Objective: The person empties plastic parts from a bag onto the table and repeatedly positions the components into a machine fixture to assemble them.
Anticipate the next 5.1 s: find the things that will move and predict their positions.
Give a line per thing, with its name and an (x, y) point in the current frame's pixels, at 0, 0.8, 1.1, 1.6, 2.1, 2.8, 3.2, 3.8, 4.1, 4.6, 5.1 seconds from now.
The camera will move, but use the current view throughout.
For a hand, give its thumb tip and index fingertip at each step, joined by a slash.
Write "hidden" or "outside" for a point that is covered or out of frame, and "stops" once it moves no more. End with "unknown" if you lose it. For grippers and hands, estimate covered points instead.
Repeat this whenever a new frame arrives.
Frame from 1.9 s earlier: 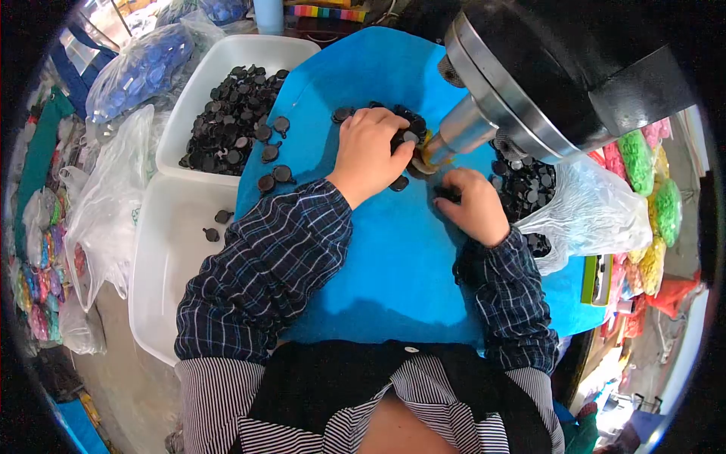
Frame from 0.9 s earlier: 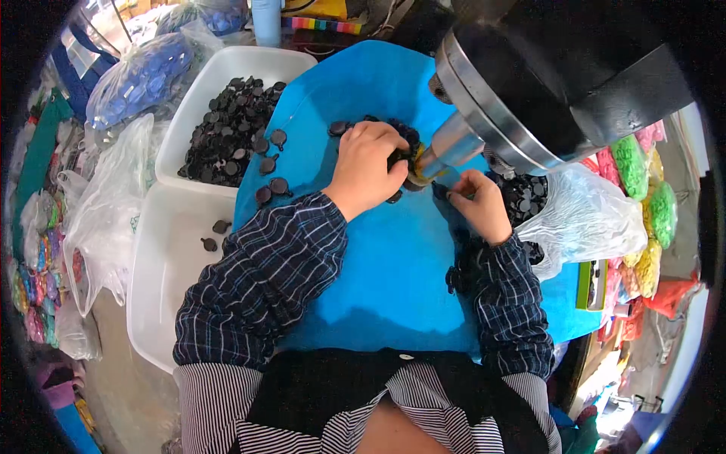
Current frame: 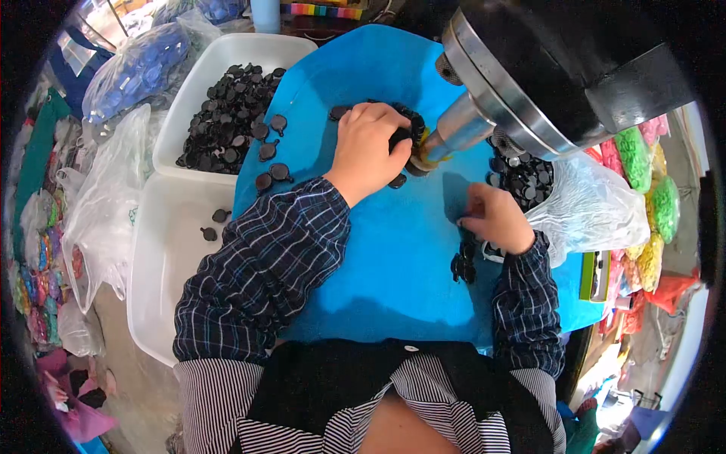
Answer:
clear plastic bag: (584, 209) (584, 209) (584, 209) (584, 209) (584, 209) (584, 209) (584, 209) (564, 204) (553, 216) (557, 231) (569, 230)
handful of black plastic parts: (403, 135) (405, 135) (402, 135) (401, 135) (402, 155) (292, 128) (277, 130) (295, 141) stops
round black plastic part: hidden (411, 187) (432, 191) (427, 155) (418, 156) stops
left hand: (407, 141)/(404, 123) (409, 144)/(405, 131) (407, 142)/(402, 129) (404, 144)/(400, 131) (407, 169)/(432, 126) (363, 162)/(362, 123) (357, 139)/(360, 115) (462, 288)/(483, 270) (552, 236)/(562, 196) (541, 212)/(530, 203) (550, 219)/(532, 219)
right hand: (464, 224)/(473, 202) (445, 184)/(446, 175) (432, 197)/(429, 182) (440, 169)/(449, 156) outside outside outside (613, 202)/(615, 195) (519, 255)/(515, 249) (505, 282)/(502, 267) (550, 266)/(573, 241)

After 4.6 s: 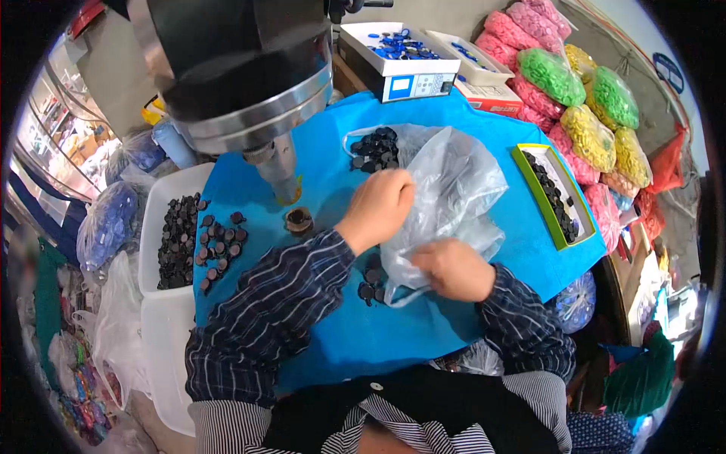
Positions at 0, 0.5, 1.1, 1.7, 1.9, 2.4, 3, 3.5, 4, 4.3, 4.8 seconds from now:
clear plastic bag: (446, 204) (430, 199) (451, 147) (526, 98) (565, 102) (553, 158) (522, 171) stops
heap of black plastic parts: (377, 153) (377, 153) (377, 193) (356, 198) stops
round black plastic part: (297, 217) (297, 217) (297, 217) (297, 217) (297, 217) (297, 217) (297, 217) (297, 217) (297, 217) (297, 215) (275, 208)
round black plastic part: hidden hidden hidden hidden hidden hidden hidden hidden hidden (326, 195) (300, 212)
left hand: (419, 198)/(409, 197) (413, 201)/(401, 211) (402, 321)/(410, 299) (396, 309)/(407, 281) (395, 306)/(401, 280) (332, 310)/(331, 286) (297, 268)/(289, 255) (298, 248)/(296, 237) (281, 220)/(275, 210) (291, 218)/(282, 205) (273, 215)/(265, 206)
right hand: (421, 280)/(408, 269) (456, 241)/(455, 205) (515, 83)/(503, 79) (605, 54)/(604, 45) (631, 76)/(632, 71) (617, 176)/(623, 188) (321, 190)/(327, 176) (346, 217)/(352, 204) (323, 201)/(321, 186) (324, 201)/(322, 185) (316, 216)/(305, 198)

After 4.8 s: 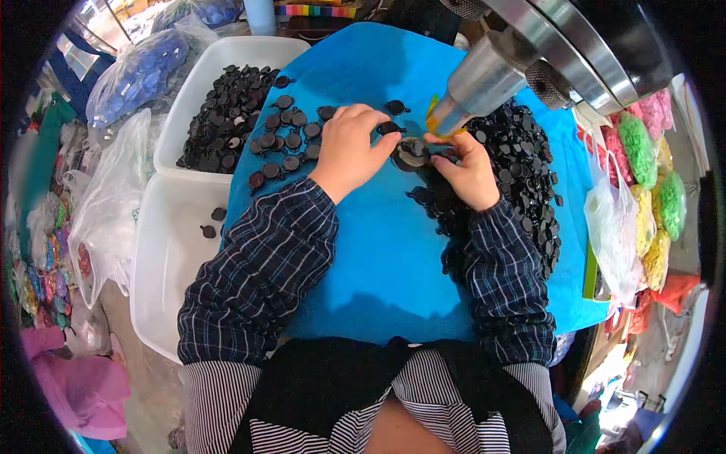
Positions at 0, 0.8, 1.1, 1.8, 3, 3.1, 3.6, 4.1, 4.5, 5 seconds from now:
small bunch of black plastic parts: hidden (390, 130) (391, 131) (388, 132) (402, 145) (401, 141) (392, 136) (392, 135) (397, 142) (391, 133)
left hand: (393, 137)/(385, 122) (397, 138)/(391, 123) (394, 138)/(388, 122) (392, 136)/(387, 122) (407, 149)/(403, 134) (406, 148)/(402, 133) (396, 142)/(396, 126) (395, 141)/(391, 124) (405, 148)/(405, 131) (393, 140)/(388, 125)
right hand: (433, 161)/(430, 136) (425, 153)/(436, 125) (449, 180)/(444, 153) (428, 174)/(436, 154) (446, 167)/(453, 156) (439, 162)/(447, 149) (443, 206)/(441, 185) (429, 170)/(441, 153) (443, 196)/(448, 178) (448, 161)/(457, 152)

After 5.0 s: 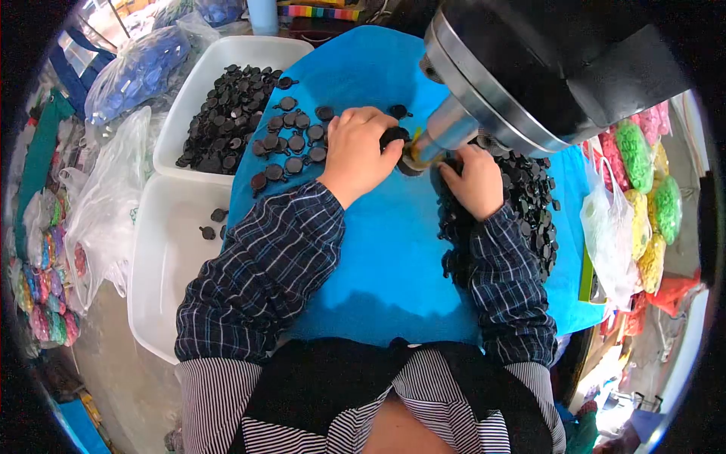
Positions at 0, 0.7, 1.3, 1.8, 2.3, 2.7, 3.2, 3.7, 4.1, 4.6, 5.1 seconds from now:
small bunch of black plastic parts: (394, 137) (395, 139) (396, 143) (411, 158) (395, 140) (407, 155) (396, 138) (391, 136) (397, 144) (394, 136) (403, 142)
left hand: (395, 144)/(391, 130) (399, 145)/(394, 129) (402, 149)/(400, 132) (417, 159)/(416, 142) (400, 146)/(396, 130) (412, 155)/(410, 139) (400, 145)/(397, 125) (393, 143)/(386, 130) (406, 148)/(401, 133) (397, 141)/(392, 126) (406, 150)/(401, 136)
right hand: (449, 166)/(458, 157) (436, 168)/(438, 143) (440, 174)/(445, 161) (450, 160)/(458, 157) (449, 186)/(455, 169) (439, 168)/(451, 148) (437, 191)/(441, 171) (436, 171)/(444, 145) (449, 198)/(449, 176) (439, 189)/(450, 177) (439, 168)/(446, 151)

